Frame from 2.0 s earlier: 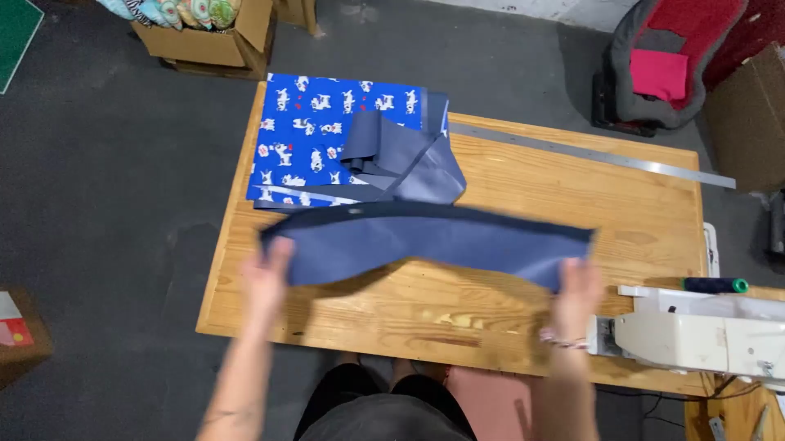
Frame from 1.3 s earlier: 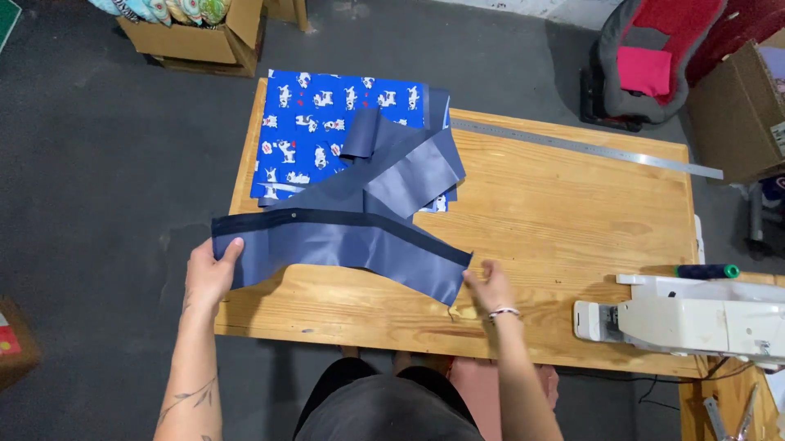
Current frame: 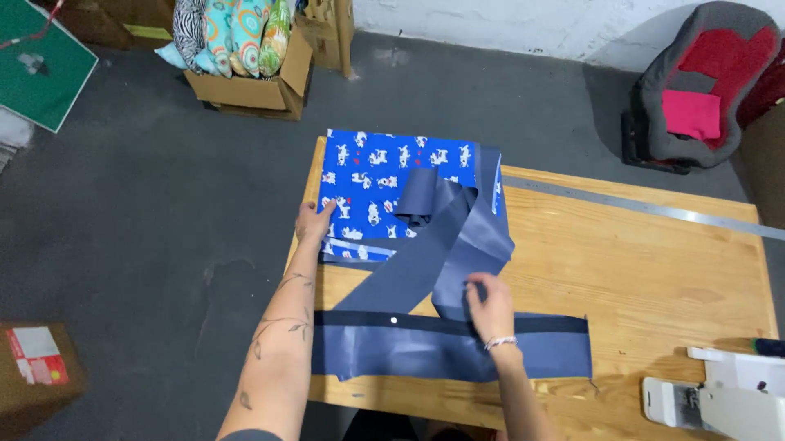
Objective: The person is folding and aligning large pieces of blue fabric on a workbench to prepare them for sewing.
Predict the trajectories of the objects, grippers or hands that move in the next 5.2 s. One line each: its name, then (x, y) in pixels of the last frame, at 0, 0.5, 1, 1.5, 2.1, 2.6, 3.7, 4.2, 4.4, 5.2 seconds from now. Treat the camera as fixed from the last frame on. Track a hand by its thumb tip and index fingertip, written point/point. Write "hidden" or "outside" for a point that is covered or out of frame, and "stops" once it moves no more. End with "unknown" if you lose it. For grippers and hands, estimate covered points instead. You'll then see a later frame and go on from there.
blue dog-print fabric: (383, 190) (392, 118) (351, 245) outside outside outside outside outside outside outside
large navy fabric panel: (487, 172) (402, 237) outside outside outside outside outside outside outside outside
left hand: (333, 200)/(313, 204) (369, 130)/(368, 109) (358, 381)/(333, 327) outside outside outside outside outside outside outside
right hand: (472, 286)/(468, 279) (466, 342)/(468, 327) (508, 366)/(463, 347) outside outside outside outside unknown

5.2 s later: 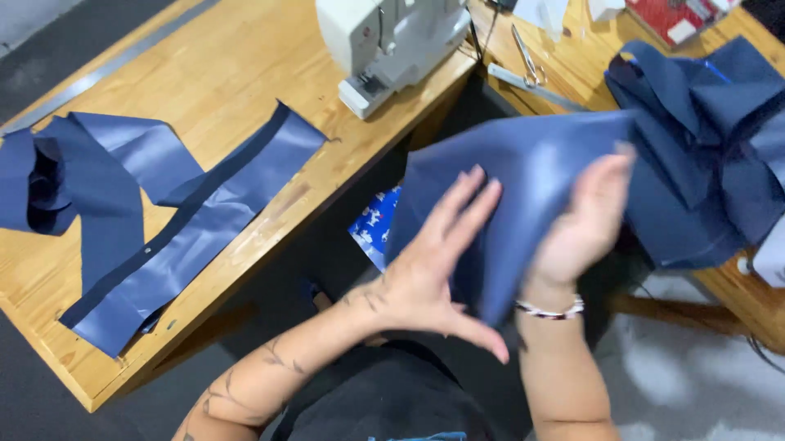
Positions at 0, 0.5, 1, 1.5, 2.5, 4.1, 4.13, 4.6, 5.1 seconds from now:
long navy fabric strip with zipper: (196, 229) (196, 229) (196, 229) (196, 229) (196, 229) outside outside (127, 126) (170, 164)
large navy fabric panel: (515, 196) (327, 180) (276, 279) (271, 220) (292, 246) (296, 238) stops
left hand: (493, 345)/(484, 180) (143, 158)/(147, 164) (82, 369)/(85, 358) (8, 351)/(4, 320) (91, 323)/(94, 339) (94, 203)/(81, 182) (85, 214)/(73, 188) outside (104, 234)/(89, 226)
right hand: (605, 165)/(615, 145) (403, 143)/(473, 82) (362, 171)/(343, 157) (231, 85)/(225, 79) (302, 113)/(296, 110) outside outside (294, 11)/(284, 3) (229, 69)/(226, 53)

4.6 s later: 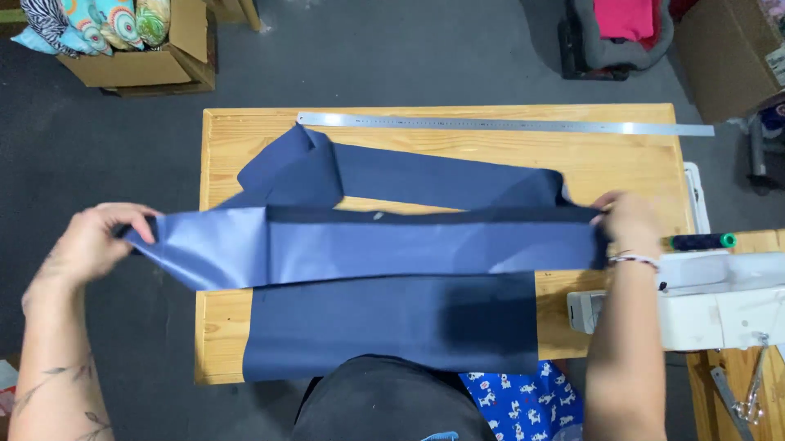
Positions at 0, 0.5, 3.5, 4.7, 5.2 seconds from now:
long navy fabric strip with zipper: (417, 243) (401, 263) hidden (403, 272) (402, 268)
small translucent plastic box: hidden hidden outside (487, 136) (487, 136)
left hand: (133, 248)/(151, 243) (310, 264)/(306, 249) unknown
right hand: (599, 220)/(596, 206) (503, 214)/(511, 198) outside (463, 166)/(465, 170) (446, 209)/(456, 194)

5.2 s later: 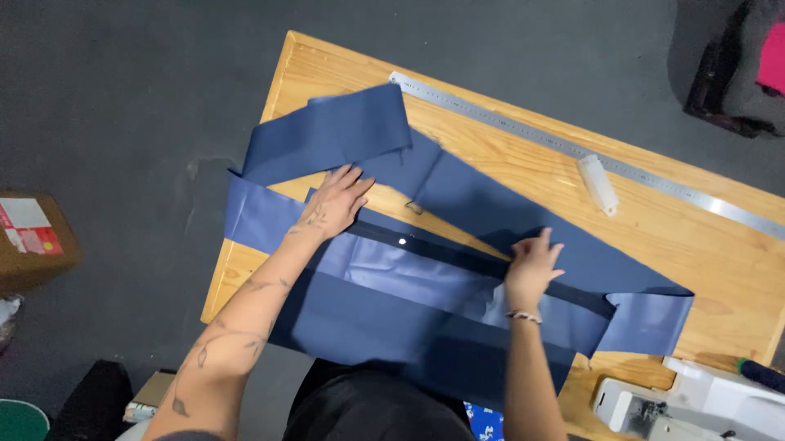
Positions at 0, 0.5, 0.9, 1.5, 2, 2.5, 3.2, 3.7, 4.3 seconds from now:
long navy fabric strip with zipper: (435, 272) (434, 282) (427, 280) (420, 269) (404, 266) (415, 271) (413, 271) (423, 273) (414, 272)
left hand: (365, 199)/(374, 184) (345, 207)/(349, 203) (311, 227)/(314, 200) (312, 214)/(305, 197) (285, 245)/(277, 214) (289, 255)/(284, 224) (304, 235)/(296, 216) (300, 228)/(296, 203) (302, 241)/(271, 213)
right hand: (516, 248)/(534, 235) (528, 235)/(528, 240) (421, 208)/(420, 208) (418, 209)/(421, 203) (417, 207)/(416, 206) (315, 242)/(320, 242) (314, 231)/(313, 214) (310, 187)/(312, 189) (305, 233)/(301, 222)

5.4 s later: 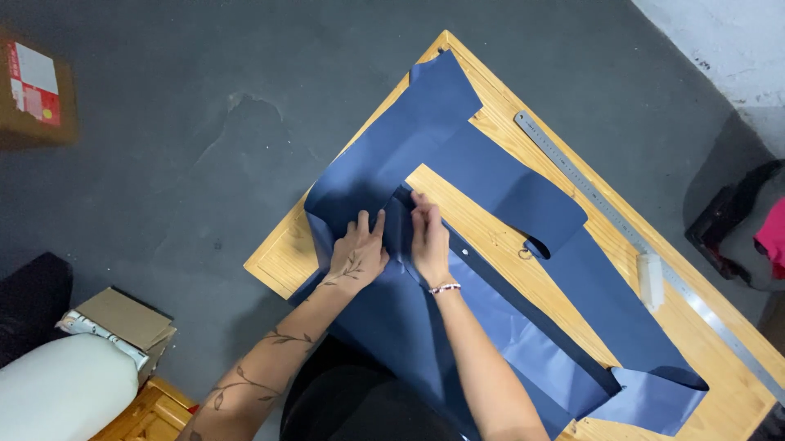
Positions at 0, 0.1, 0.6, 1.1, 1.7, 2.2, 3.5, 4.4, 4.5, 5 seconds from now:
long navy fabric strip with zipper: (488, 306) (489, 305) (487, 304) (486, 304) (490, 307) (492, 306) (496, 305) (495, 308) (509, 316) (490, 308)
left hand: (383, 248)/(381, 214) (383, 247)/(382, 213) (393, 204)/(404, 190) (397, 200)/(406, 191) (403, 194)/(403, 190) (409, 200)/(406, 195) (408, 191)/(404, 189) (404, 191)/(402, 183) (415, 203)/(420, 192) (438, 251)/(437, 207)
right hand: (413, 215)/(412, 216) (404, 227)/(405, 229) (398, 228)/(396, 220) (397, 223)/(398, 225) (429, 197)/(426, 195) (418, 204)/(420, 202) (415, 198)/(417, 199) (456, 216)/(460, 213) (489, 233)/(496, 229) (490, 247)/(492, 249)

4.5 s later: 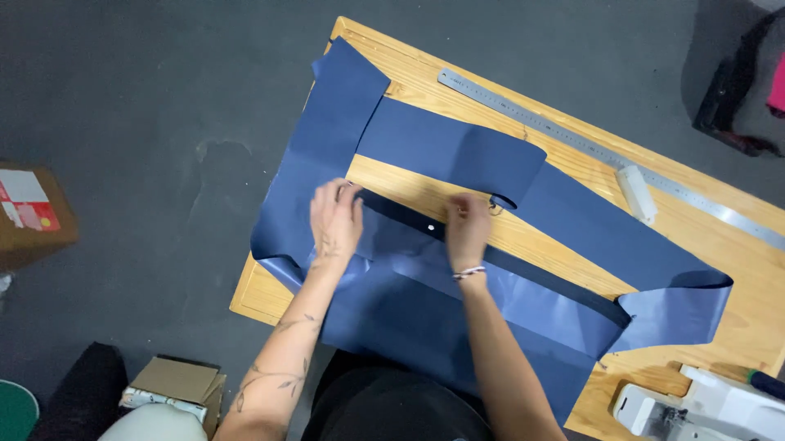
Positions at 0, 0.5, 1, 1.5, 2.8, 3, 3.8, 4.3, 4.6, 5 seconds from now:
long navy fabric strip with zipper: (485, 282) (473, 277) (523, 297) (505, 289) (492, 282) (494, 280) (480, 265) (507, 277) (516, 286) (514, 283)
left hand: (359, 201)/(359, 189) (402, 238)/(383, 198) (514, 291)/(529, 263) (614, 336)/(623, 333) (607, 328)/(624, 315) (616, 327)/(631, 316) (630, 305)/(663, 303) (640, 313)/(654, 320) (618, 351)/(655, 344) (615, 376)/(640, 340)
right hand: (447, 205)/(451, 198) (462, 215)/(465, 216) (671, 366)/(675, 364) (656, 311)/(658, 309) (618, 353)/(617, 354) (618, 354)/(617, 354) (613, 350)/(612, 349) (591, 347)/(599, 344) (589, 348)/(595, 344) (597, 362)/(606, 350)

